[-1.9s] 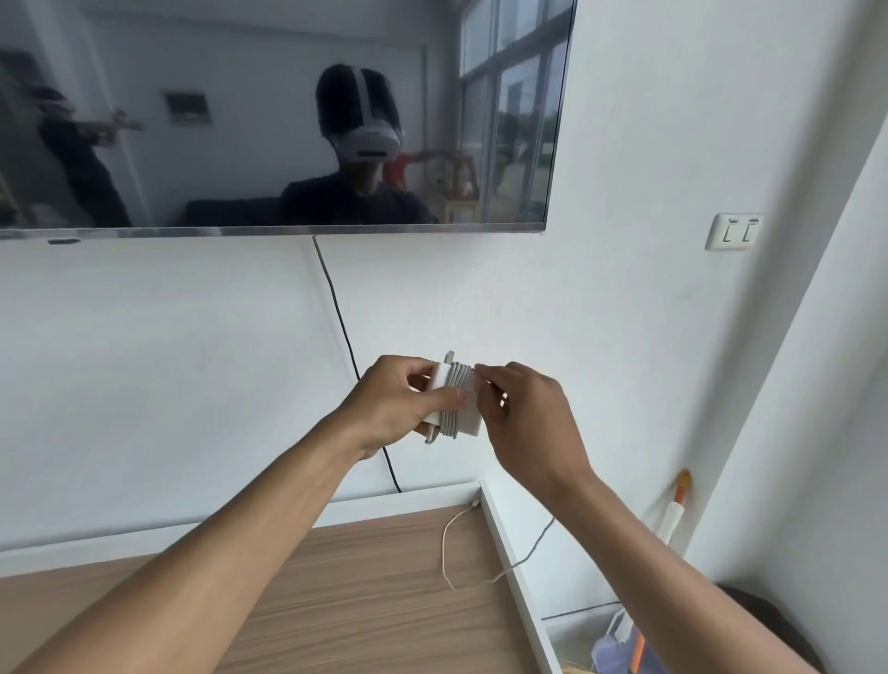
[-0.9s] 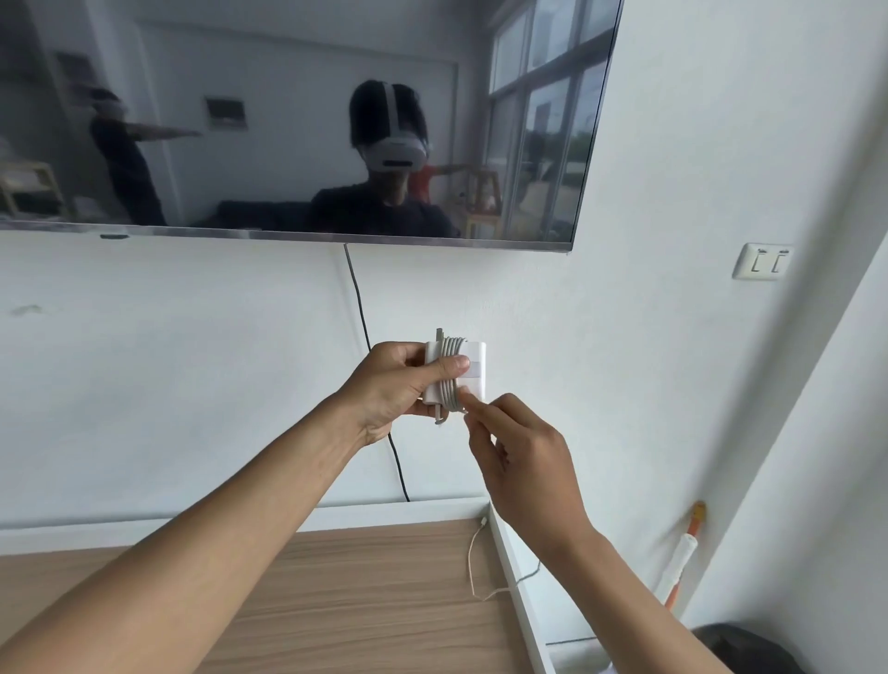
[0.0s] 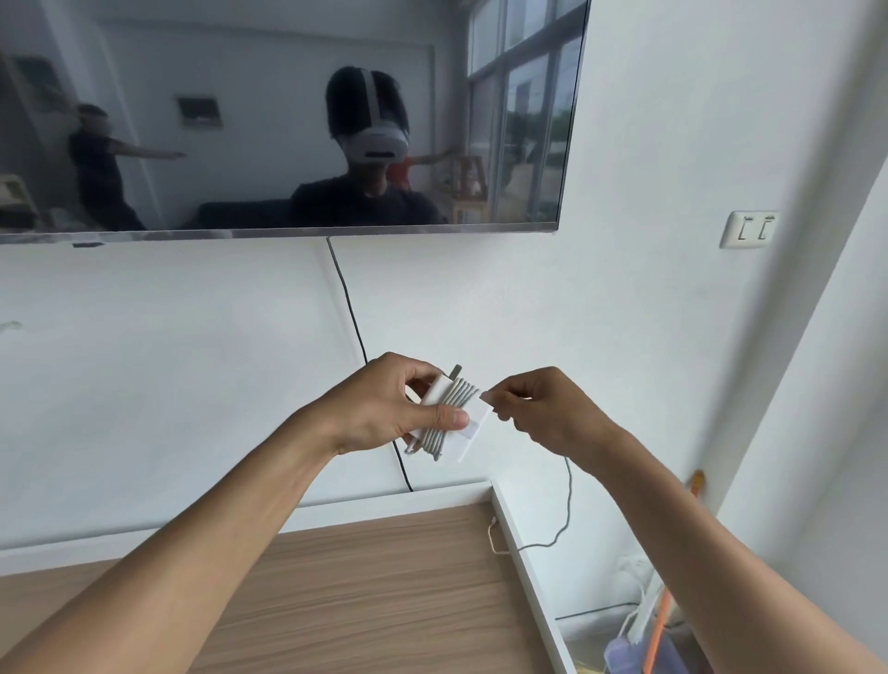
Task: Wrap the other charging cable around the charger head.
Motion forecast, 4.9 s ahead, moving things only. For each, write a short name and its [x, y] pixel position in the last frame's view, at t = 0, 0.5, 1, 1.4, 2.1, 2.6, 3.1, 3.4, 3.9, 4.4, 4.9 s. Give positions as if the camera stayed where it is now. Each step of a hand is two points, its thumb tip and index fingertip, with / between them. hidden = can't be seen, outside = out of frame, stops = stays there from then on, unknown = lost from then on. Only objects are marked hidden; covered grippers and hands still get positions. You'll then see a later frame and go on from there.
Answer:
large white charger with wrapped cable: [450, 417] [451, 385] [452, 368] [449, 361] [446, 358] [454, 442] [442, 400] [445, 378] [435, 366] [460, 422] [452, 439]
left hand: [468, 417]/[463, 405] [469, 374]/[458, 376] [448, 346]/[448, 355] [464, 352]/[459, 356] [453, 354]/[463, 352] [465, 448]/[468, 439] [469, 394]/[451, 401] [460, 361]/[457, 381] [447, 352]/[446, 365] [481, 416]/[472, 413] [469, 434]/[470, 430]
right hand: [484, 393]/[493, 417] [488, 365]/[472, 378] [477, 393]/[462, 372] [475, 387]/[457, 363] [479, 392]/[479, 404] [497, 447]/[514, 464] [483, 373]/[479, 401] [474, 385]/[452, 362] [478, 417]/[460, 401] [491, 410]/[480, 426] [475, 405]/[489, 435]

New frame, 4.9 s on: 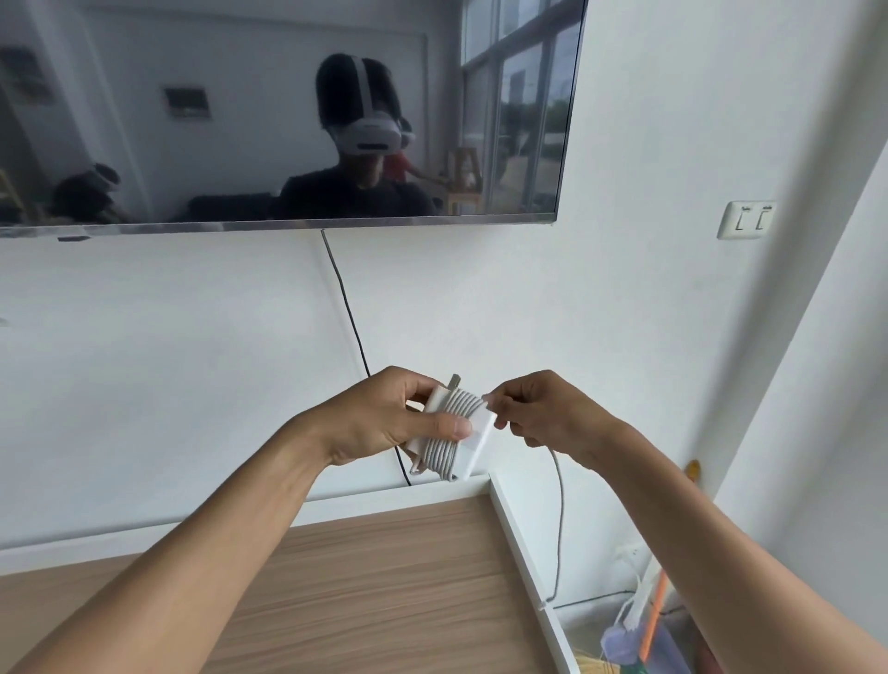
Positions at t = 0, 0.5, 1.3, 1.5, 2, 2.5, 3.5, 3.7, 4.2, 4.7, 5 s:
large white charger with wrapped cable: [452, 434] [449, 435] [446, 408] [436, 393] [431, 384] [442, 388] [434, 444] [431, 430] [438, 388] [440, 383] [452, 378]
left hand: [470, 428]/[471, 424] [470, 431]/[465, 423] [460, 387]/[453, 407] [451, 373]/[449, 392] [447, 367]/[446, 383] [451, 373]/[458, 388] [454, 431]/[443, 426] [447, 417]/[443, 421] [455, 376]/[446, 379] [461, 360]/[450, 349] [439, 331]/[460, 344]
right hand: [476, 399]/[491, 429] [481, 397]/[492, 421] [474, 377]/[464, 390] [464, 403]/[449, 386] [477, 420]/[459, 414] [472, 423]/[471, 435] [492, 375]/[478, 396] [506, 382]/[486, 402] [445, 403]/[446, 395] [414, 428]/[460, 358] [434, 417]/[471, 347]

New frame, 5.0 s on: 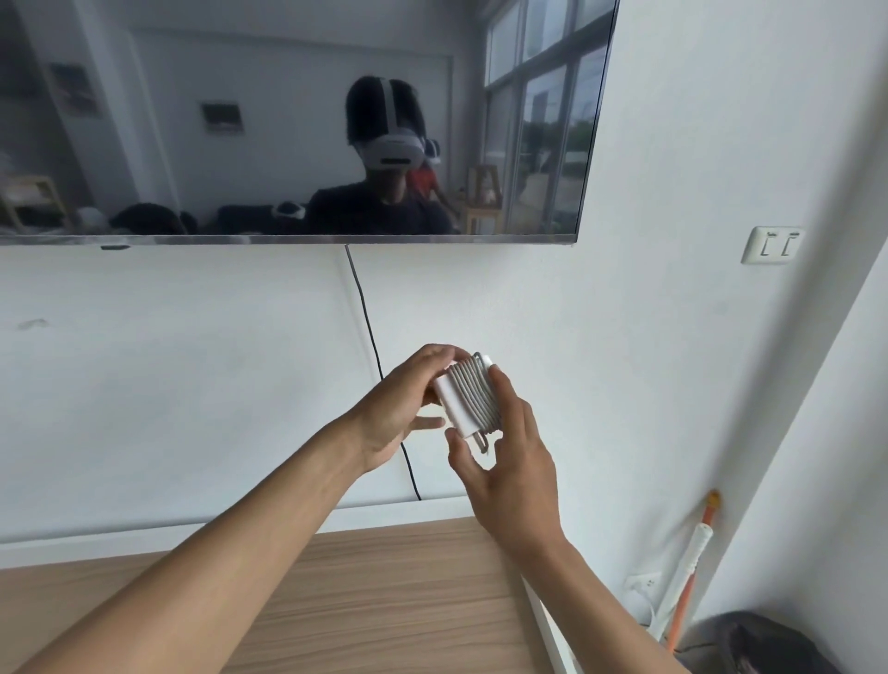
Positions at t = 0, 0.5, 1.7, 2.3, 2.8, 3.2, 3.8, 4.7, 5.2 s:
large white charger with wrapped cable: [469, 396] [457, 380] [429, 374] [426, 397] [396, 402] [379, 414] [361, 435] [384, 423] [387, 424]
left hand: [457, 349]/[478, 363] [416, 308]/[455, 346] [436, 359]/[440, 366] [425, 389]/[446, 381] [421, 388]/[410, 380] [395, 409]/[395, 390] [386, 438]/[374, 418] [398, 395]/[393, 406] [398, 403]/[383, 411]
right hand: [450, 435]/[489, 366] [430, 424]/[464, 355] [461, 421]/[456, 385] [468, 437]/[452, 447] [419, 466]/[412, 468] [415, 427]/[401, 459] [416, 398]/[402, 426] [411, 422]/[394, 409] [424, 443]/[409, 422]

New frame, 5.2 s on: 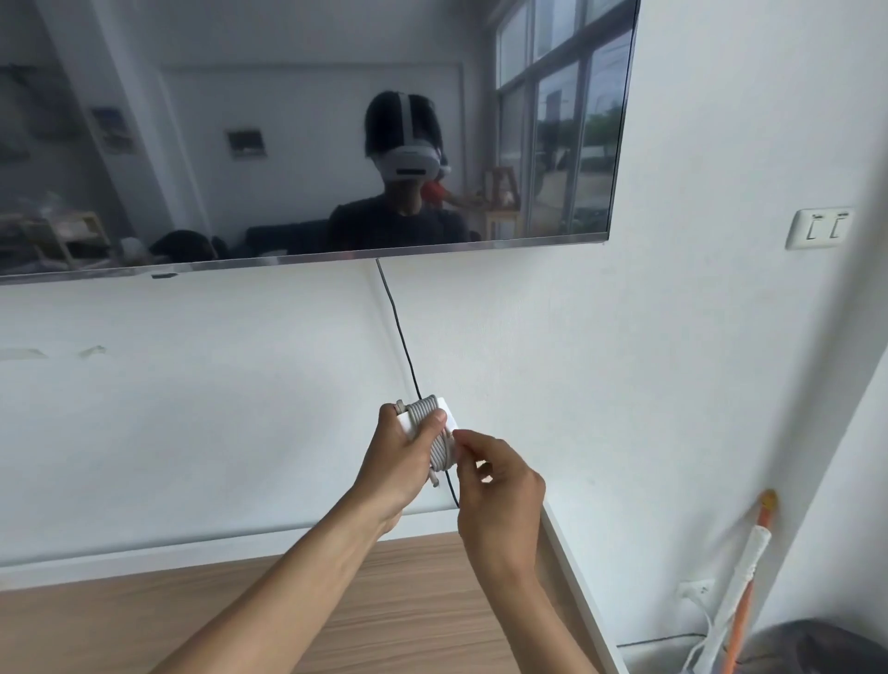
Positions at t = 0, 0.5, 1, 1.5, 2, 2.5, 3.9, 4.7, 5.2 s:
large white charger with wrapped cable: [430, 434] [420, 441] [424, 465] [425, 445] [420, 436] [411, 433] [428, 422] [417, 430] [415, 418]
left hand: [439, 411]/[425, 420] [434, 412]/[418, 426] [437, 427]/[429, 441] [435, 408]/[426, 421] [431, 409]/[419, 416] [422, 408]/[410, 416] [440, 394]/[423, 402] [427, 402]/[415, 415] [428, 393]/[413, 404]
right hand: [468, 451]/[452, 431] [452, 442]/[437, 442] [457, 451]/[442, 447] [457, 433]/[444, 437] [452, 436]/[443, 437] [436, 452]/[430, 442] [458, 436]/[453, 424] [446, 445]/[433, 431] [435, 433]/[432, 425]

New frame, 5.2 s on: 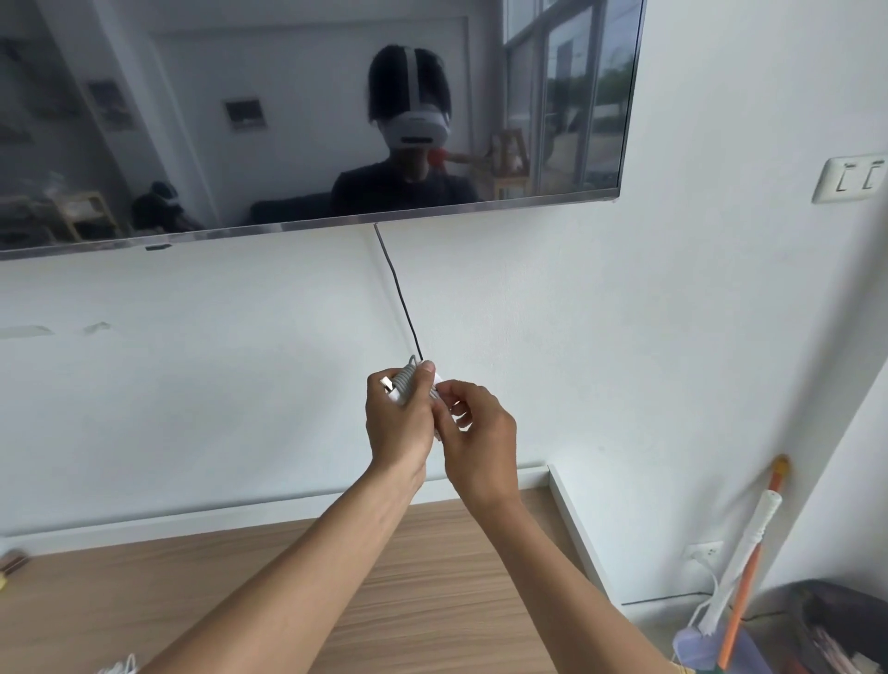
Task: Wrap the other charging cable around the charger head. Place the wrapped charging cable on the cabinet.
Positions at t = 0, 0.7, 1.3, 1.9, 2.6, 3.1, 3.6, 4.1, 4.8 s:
large white charger with wrapped cable: [415, 386] [409, 417] [390, 467] [273, 536] [184, 667] outside stops
left hand: [429, 361]/[414, 373] [422, 391]/[409, 405] [366, 445]/[392, 454] [265, 571]/[241, 506] outside/[168, 653] outside/[161, 669] outside outside outside
right hand: [436, 401]/[433, 393] [438, 430]/[427, 431] [379, 497]/[405, 443] [272, 563]/[285, 509] outside/[185, 636] outside/[196, 635] outside outside outside

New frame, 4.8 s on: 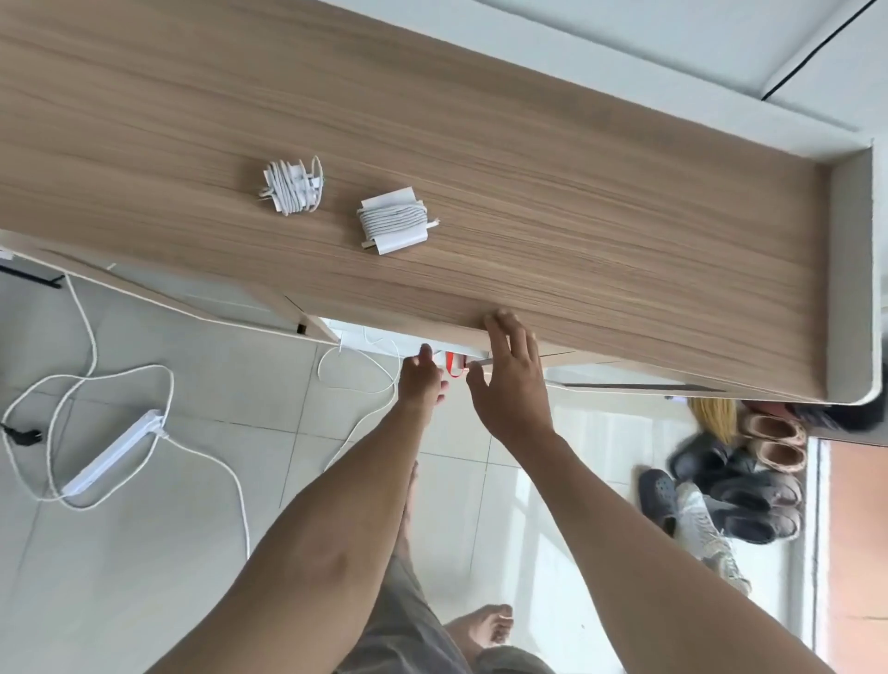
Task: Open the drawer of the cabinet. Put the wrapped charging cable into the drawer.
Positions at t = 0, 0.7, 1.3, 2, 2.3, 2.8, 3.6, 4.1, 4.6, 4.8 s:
white drawer with wooden front: [423, 331] [427, 333] [421, 350] [412, 391] [412, 396] [407, 413] stops
left hand: [423, 344]/[435, 358] [364, 328]/[399, 332] [419, 390]/[428, 366] [386, 477]/[395, 468] [378, 492]/[393, 482] [415, 462]/[398, 430] [256, 189]/[346, 135] [271, 174]/[319, 174] [282, 204]/[330, 176] [289, 214]/[322, 173]
right hand: [477, 365]/[491, 319] [471, 382]/[484, 326] [493, 403]/[481, 377] [475, 492]/[461, 479] [476, 506]/[458, 492] [460, 457]/[459, 437] [417, 258]/[395, 163] [396, 238]/[381, 184] [393, 243]/[388, 195] [397, 247]/[397, 198]

